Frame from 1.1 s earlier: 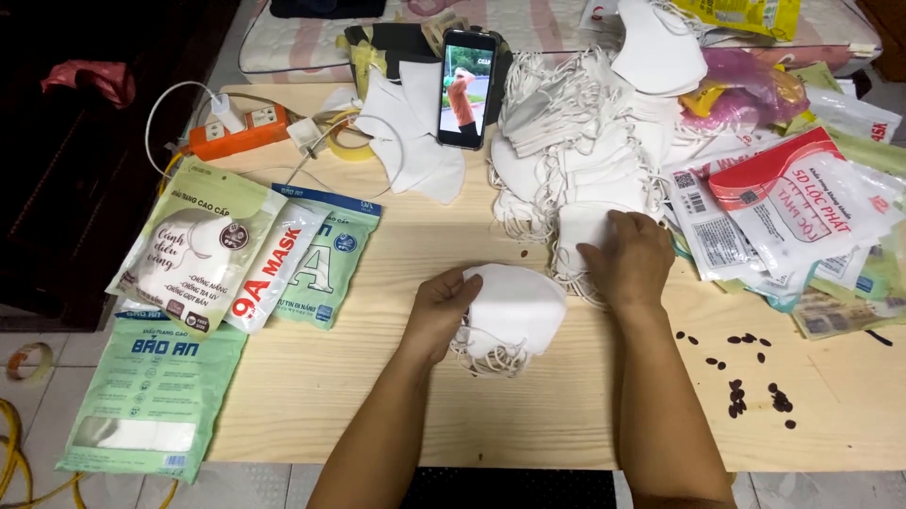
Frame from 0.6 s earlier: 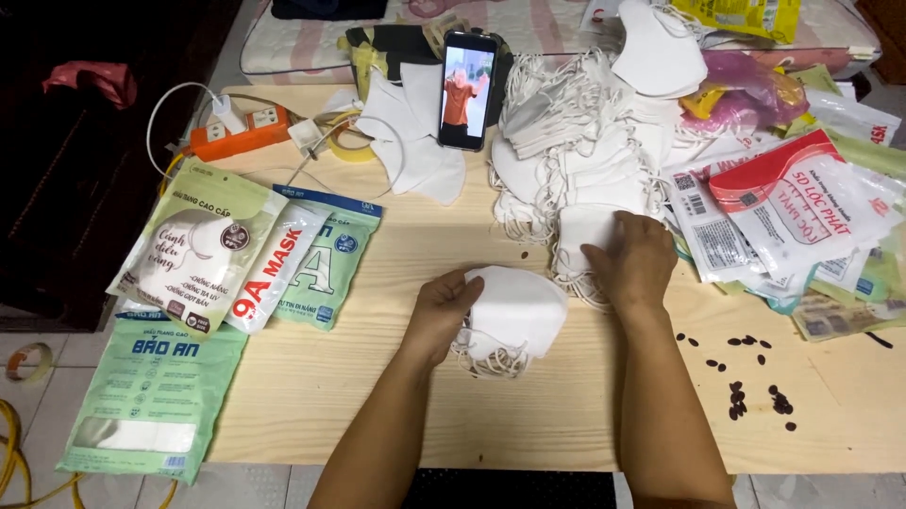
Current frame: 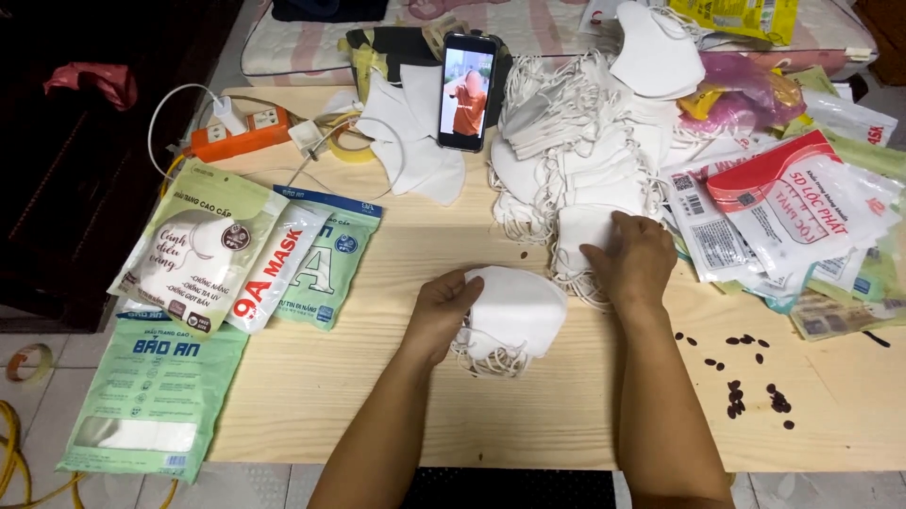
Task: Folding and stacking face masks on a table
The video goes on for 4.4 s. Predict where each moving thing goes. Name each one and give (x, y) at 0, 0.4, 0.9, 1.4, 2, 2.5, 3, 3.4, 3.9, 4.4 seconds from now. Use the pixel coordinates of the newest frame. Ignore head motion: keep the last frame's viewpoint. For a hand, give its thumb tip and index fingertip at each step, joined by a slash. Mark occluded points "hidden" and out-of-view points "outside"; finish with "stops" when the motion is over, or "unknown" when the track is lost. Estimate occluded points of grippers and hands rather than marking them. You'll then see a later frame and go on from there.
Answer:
white face mask: (589, 238) (588, 237) (588, 235) (574, 243) (511, 305) (516, 307) (517, 308) (516, 307) hidden hidden
white face mask: hidden hidden hidden hidden (600, 233) (600, 233) (589, 238) (587, 238) (555, 266) (515, 308)
right hand: (589, 249)/(618, 216) (590, 250)/(615, 225) (604, 241)/(616, 229) (602, 228)/(615, 220) (522, 285)/(522, 272) (577, 243)/(580, 229) (596, 251)/(619, 218) (597, 247)/(617, 220) (576, 242)/(586, 231) (529, 282)/(531, 277)

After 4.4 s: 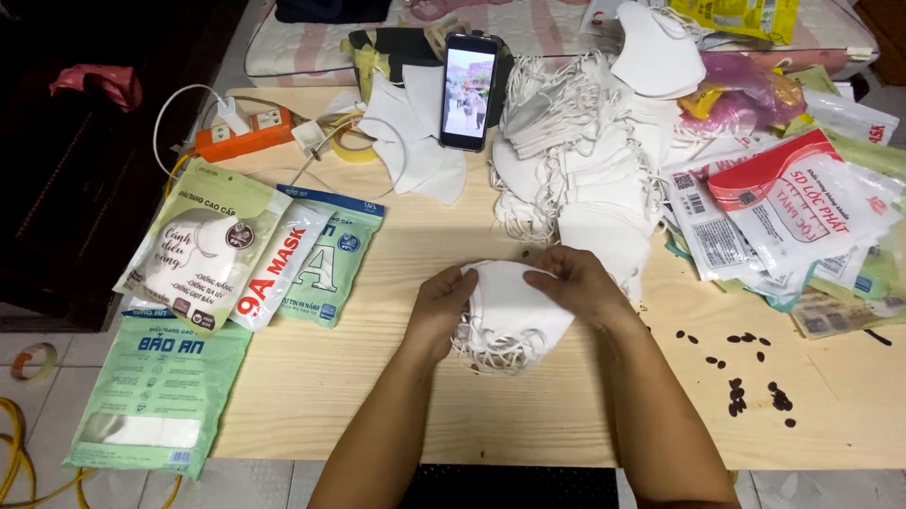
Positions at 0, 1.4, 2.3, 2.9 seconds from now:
stack of white face masks: (510, 318) (498, 313) (487, 314) (491, 309)
white face mask: (517, 305) (496, 305) hidden hidden
white face mask: hidden (521, 223) (501, 284) (495, 297)
left hand: (481, 266)/(488, 272) (465, 271)/(466, 254) (459, 269)/(466, 262) (468, 267)/(475, 263)
right hand: (530, 280)/(533, 275) (530, 239)/(540, 195) (520, 264)/(519, 256) (515, 278)/(515, 275)

